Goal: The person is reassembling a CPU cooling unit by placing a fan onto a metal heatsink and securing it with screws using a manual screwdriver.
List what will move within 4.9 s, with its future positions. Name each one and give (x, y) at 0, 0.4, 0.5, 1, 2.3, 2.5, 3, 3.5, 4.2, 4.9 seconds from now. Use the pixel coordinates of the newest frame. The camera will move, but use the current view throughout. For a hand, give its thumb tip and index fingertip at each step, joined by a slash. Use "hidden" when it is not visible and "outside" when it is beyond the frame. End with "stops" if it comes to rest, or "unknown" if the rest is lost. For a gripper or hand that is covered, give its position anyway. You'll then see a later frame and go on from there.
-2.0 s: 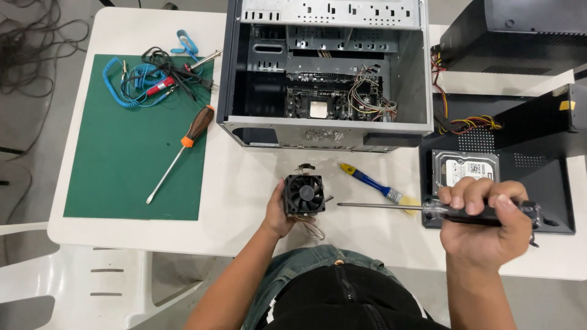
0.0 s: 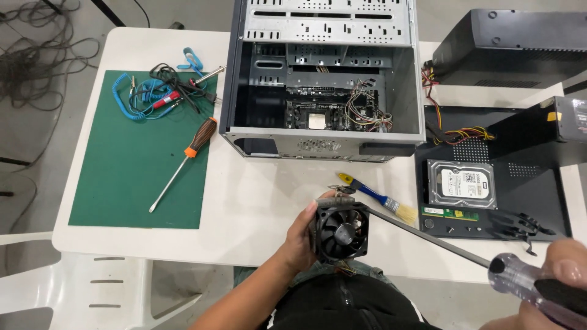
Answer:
screwdriver with black and clear handle: hidden (474, 242) (454, 233) (395, 243) (401, 233) (402, 228) (389, 221) (392, 231) (410, 240) (400, 243)
black cooling fan: (343, 233) (318, 214) (296, 208) (285, 224) (284, 239) (289, 226) (296, 205) (278, 206) (278, 207) (285, 209)
finned metal heatsink: (323, 225) (297, 206) (274, 198) (254, 232) (252, 249) (260, 230) (289, 199) (259, 204) (255, 206) (269, 194)
metal retention clip with black lever: (341, 191) (309, 176) (281, 174) (278, 250) (283, 271) (300, 243) (308, 197) (275, 173) (271, 168) (285, 171)
left hand: (315, 201)/(340, 195) (293, 211)/(315, 174) (277, 213)/(288, 157) (274, 276)/(268, 185) (273, 299)/(268, 198) (283, 269)/(274, 179) (306, 212)/(287, 174) (256, 180)/(287, 183) (251, 181)/(286, 174) (260, 182)/(283, 167)

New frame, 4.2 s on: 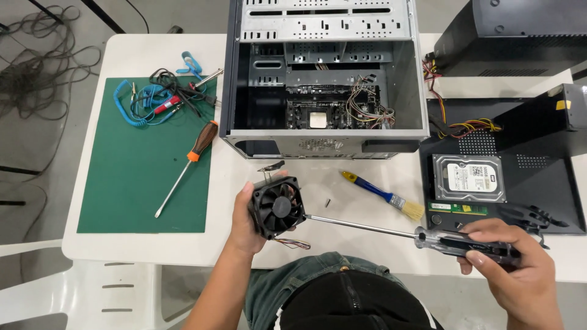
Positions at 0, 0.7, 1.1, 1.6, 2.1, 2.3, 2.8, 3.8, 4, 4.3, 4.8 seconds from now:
screwdriver with black and clear handle: (415, 237) (404, 240) (406, 239) (402, 239) (387, 242) (389, 239) (377, 244) (373, 253) (382, 247) stops
finned metal heatsink: (257, 207) (269, 195) (270, 196) (265, 195) (267, 196) (271, 198) (274, 200) (272, 203) (274, 202) (271, 203) (272, 199)
metal retention clip with black lever: (271, 169) (285, 171) (285, 173) (281, 169) (283, 173) (288, 175) (297, 180) (292, 180) (295, 180) (291, 179) (293, 175)
left hand: (251, 182)/(287, 174) (259, 183)/(282, 167) (255, 182)/(286, 170) (252, 175)/(282, 167) (257, 180)/(281, 170) (259, 180)/(283, 171) (265, 183)/(285, 174) (265, 182)/(285, 176) (266, 182)/(287, 177) (262, 182)/(284, 177) (262, 179)/(285, 174)
right hand: (473, 255)/(475, 243) (448, 265)/(454, 252) (461, 248)/(451, 244) (444, 270)/(449, 251) (428, 255)/(427, 249) (426, 256)/(433, 243) (415, 264)/(418, 252) (420, 254)/(406, 260) (424, 271)/(428, 257) (420, 270)/(421, 264) (429, 270)/(429, 249)

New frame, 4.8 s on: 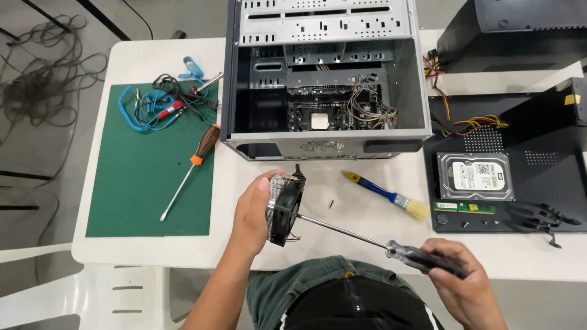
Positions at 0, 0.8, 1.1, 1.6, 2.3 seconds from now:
screwdriver with black and clear handle: (385, 247) (387, 237) (395, 241) (411, 249) (409, 253)
black cooling fan: (287, 212) (296, 211) (305, 208) (294, 207) (300, 210)
finned metal heatsink: (273, 200) (285, 197) (290, 193) (272, 207) (283, 210)
metal retention clip with black lever: (293, 176) (304, 179) (309, 184) (287, 172) (296, 177)
left hand: (262, 180)/(286, 175) (280, 184)/(286, 172) (295, 189)/(287, 171) (264, 177)/(295, 178) (273, 180)/(297, 189)
right hand: (435, 270)/(436, 248) (434, 252)/(432, 233) (439, 245)/(434, 236) (482, 252)/(471, 238) (472, 266)/(468, 247)

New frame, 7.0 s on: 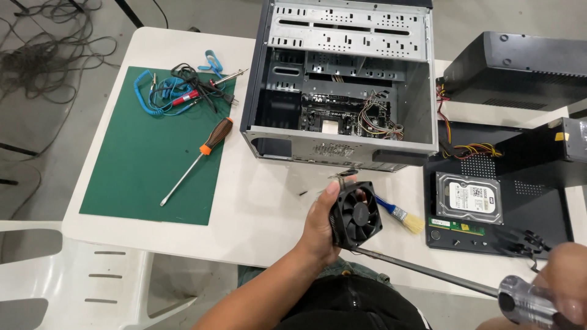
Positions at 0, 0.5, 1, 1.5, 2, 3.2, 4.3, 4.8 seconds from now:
screwdriver with black and clear handle: hidden (440, 252) (396, 230) (389, 231) (394, 243) (414, 258) (406, 250) (405, 251)
black cooling fan: (358, 214) (316, 192) (273, 185) (297, 175) (302, 185) (309, 195) (305, 196) (303, 197)
finned metal heatsink: (337, 218) (297, 195) (250, 171) (282, 173) (283, 186) (287, 179) (295, 172) (290, 171)
metal retention clip with black lever: (345, 175) (307, 158) (259, 148) (299, 158) (296, 151) (308, 161) (315, 157) (310, 157)
left hand: (333, 185)/(355, 179) (297, 165)/(314, 163) (265, 160)/(257, 147) (312, 181)/(277, 147) (287, 154)/(303, 156) (307, 167)/(306, 165) (321, 173)/(304, 150) (315, 171)/(300, 151)

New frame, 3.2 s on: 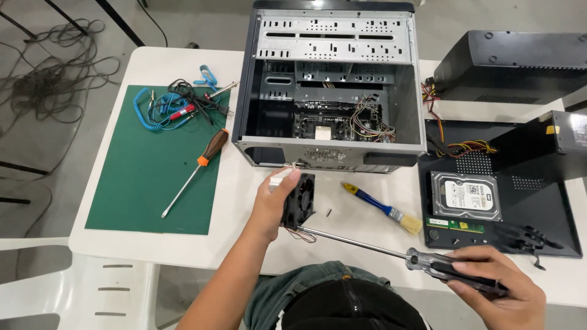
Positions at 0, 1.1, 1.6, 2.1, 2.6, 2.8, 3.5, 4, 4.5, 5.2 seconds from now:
screwdriver with black and clear handle: (407, 258) (403, 251) (399, 251) (400, 239) (374, 241) (371, 243) (374, 238) (394, 251) (402, 256) (382, 250)
black cooling fan: (301, 200) (296, 201) (294, 202) (294, 202) (285, 203) (284, 204) (292, 186) (296, 195) (294, 196) (289, 202)
finned metal heatsink: (279, 185) (284, 178) (280, 177) (281, 176) (270, 176) (269, 177) (277, 174) (271, 199) (271, 201) (276, 176)
metal retention clip with black lever: (298, 166) (304, 161) (300, 162) (300, 163) (286, 161) (286, 163) (294, 162) stops
left hand: (296, 172)/(297, 170) (308, 178)/(293, 155) (303, 176)/(290, 157) (302, 175)/(290, 156) (291, 170)/(275, 157) (291, 172)/(274, 158) (303, 175)/(274, 151) (276, 154)/(308, 161) (279, 158)/(301, 168) (298, 173)/(282, 155)
right hand: (448, 282)/(452, 266) (464, 251)/(447, 256) (453, 258)/(446, 256) (456, 259)/(464, 246) (423, 254)/(414, 238) (414, 249)/(405, 243) (417, 251)/(412, 241) (451, 276)/(450, 254) (462, 289)/(459, 255) (439, 244)/(415, 253)

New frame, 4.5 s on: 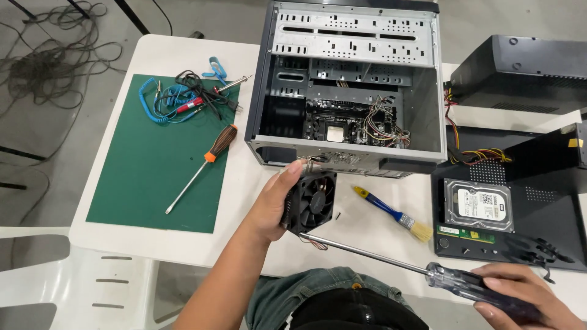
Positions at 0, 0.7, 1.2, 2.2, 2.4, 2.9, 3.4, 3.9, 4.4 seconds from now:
screwdriver with black and clear handle: (427, 272) (395, 259) (397, 250) (368, 234) (358, 222) stops
black cooling fan: (312, 202) (305, 207) (310, 213) (307, 210) (333, 220) (366, 222) (392, 220) (385, 235) (398, 229)
finned metal heatsink: (288, 207) (293, 180) (298, 184) (290, 205) (315, 213) (331, 219) (345, 227) (304, 210) (315, 212)
metal retention clip with black lever: (315, 165) (312, 165) (316, 171) (309, 181) (332, 186) (342, 187) (347, 196) (352, 204) (342, 189)
left hand: (299, 163)/(320, 173) (319, 179)/(298, 157) (321, 182)/(303, 164) (304, 181)/(304, 191) (332, 192)/(334, 195) (327, 186)/(338, 194) (328, 216)/(358, 214) (304, 216)/(299, 197) (315, 217)/(306, 204)
right hand: (483, 306)/(482, 271) (453, 255)/(426, 261) (446, 260)/(445, 239) (385, 258)/(392, 249) (357, 237)/(366, 207) (366, 221)/(374, 198) (391, 256)/(403, 184) (387, 257)/(388, 218) (350, 200)/(348, 182)

